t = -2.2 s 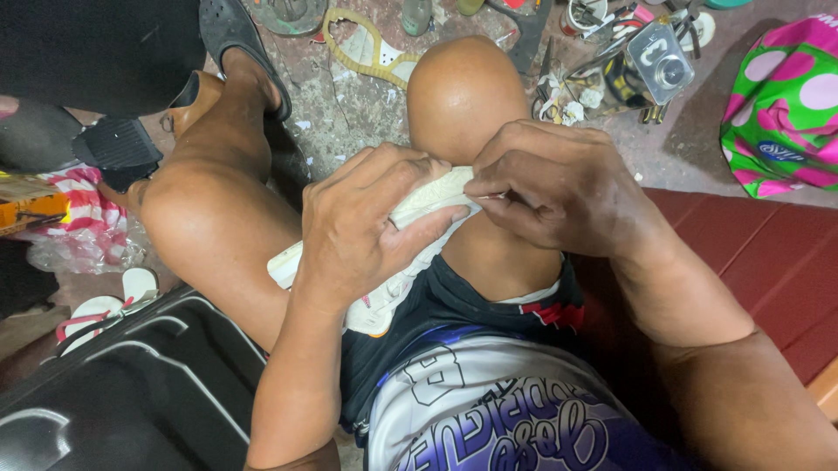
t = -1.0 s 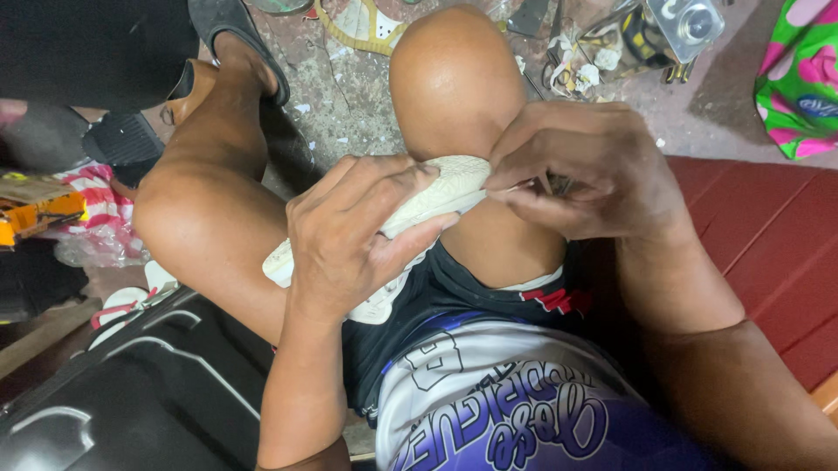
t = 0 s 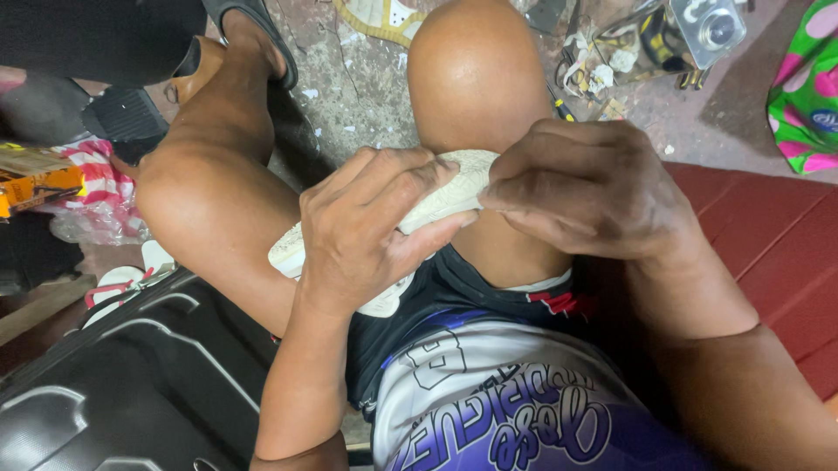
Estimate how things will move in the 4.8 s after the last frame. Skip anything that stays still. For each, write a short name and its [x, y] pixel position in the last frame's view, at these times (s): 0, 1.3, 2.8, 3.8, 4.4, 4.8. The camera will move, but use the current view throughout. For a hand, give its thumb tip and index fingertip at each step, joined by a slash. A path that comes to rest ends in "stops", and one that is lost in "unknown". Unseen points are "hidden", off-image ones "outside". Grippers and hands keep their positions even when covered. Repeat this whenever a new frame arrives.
right hand: [487, 201]/[489, 192] [466, 203]/[471, 191] [501, 187]/[511, 177] [465, 216]/[469, 208] [457, 209]/[456, 203] [474, 199]/[480, 191]

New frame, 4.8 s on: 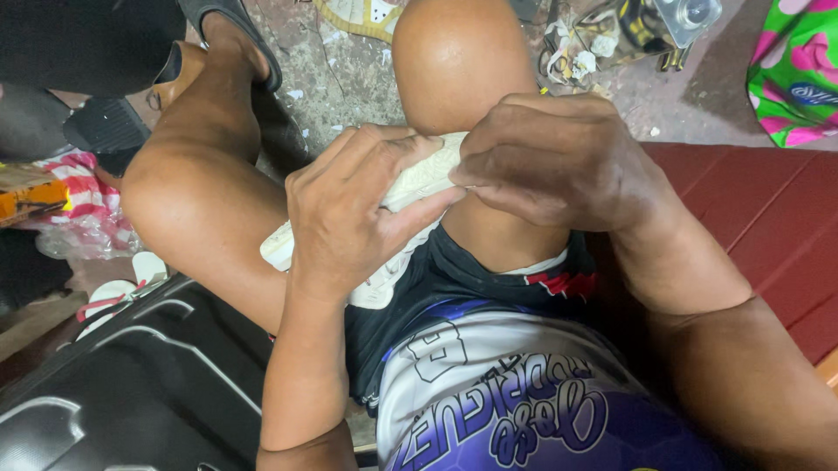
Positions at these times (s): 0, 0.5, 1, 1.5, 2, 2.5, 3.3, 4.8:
white sneaker: [395, 205] [392, 201] [412, 202] [406, 204] [402, 204] [400, 203] [396, 205] [393, 210]
small glue bottle with thin nozzle: hidden [527, 170] [594, 144] hidden hidden hidden hidden hidden
right hand: [463, 187]/[469, 178] [490, 172]/[494, 159] [521, 140]/[515, 126] [456, 191]/[475, 154] [461, 209]/[465, 152] [470, 190]/[459, 147] [453, 196]/[466, 153] [467, 173]/[489, 168]

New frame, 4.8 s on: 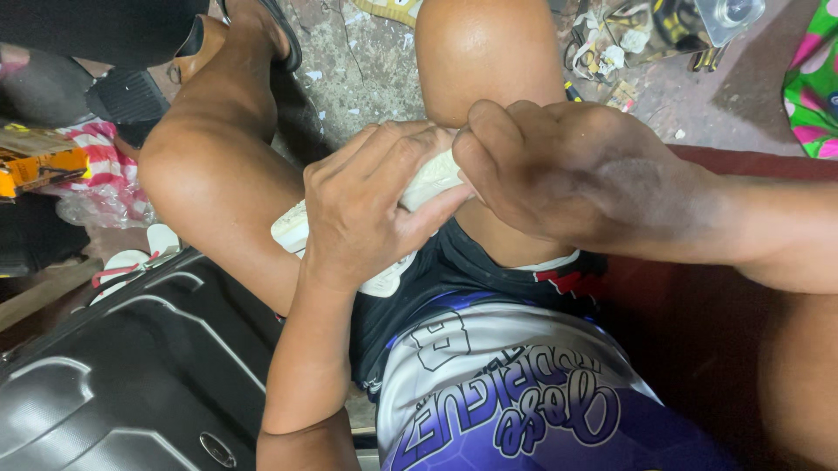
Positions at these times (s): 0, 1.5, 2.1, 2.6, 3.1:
white sneaker: [410, 199] [427, 192] [444, 195] [432, 218] [407, 279]
left hand: [470, 184]/[440, 140] [477, 183]/[449, 135] [482, 195]/[456, 149] [467, 242]/[431, 196] [414, 278]/[366, 229]
right hand: [488, 163]/[511, 159] [479, 181]/[477, 133] [481, 199]/[478, 144] [475, 252]/[472, 173] [436, 286]/[440, 225]

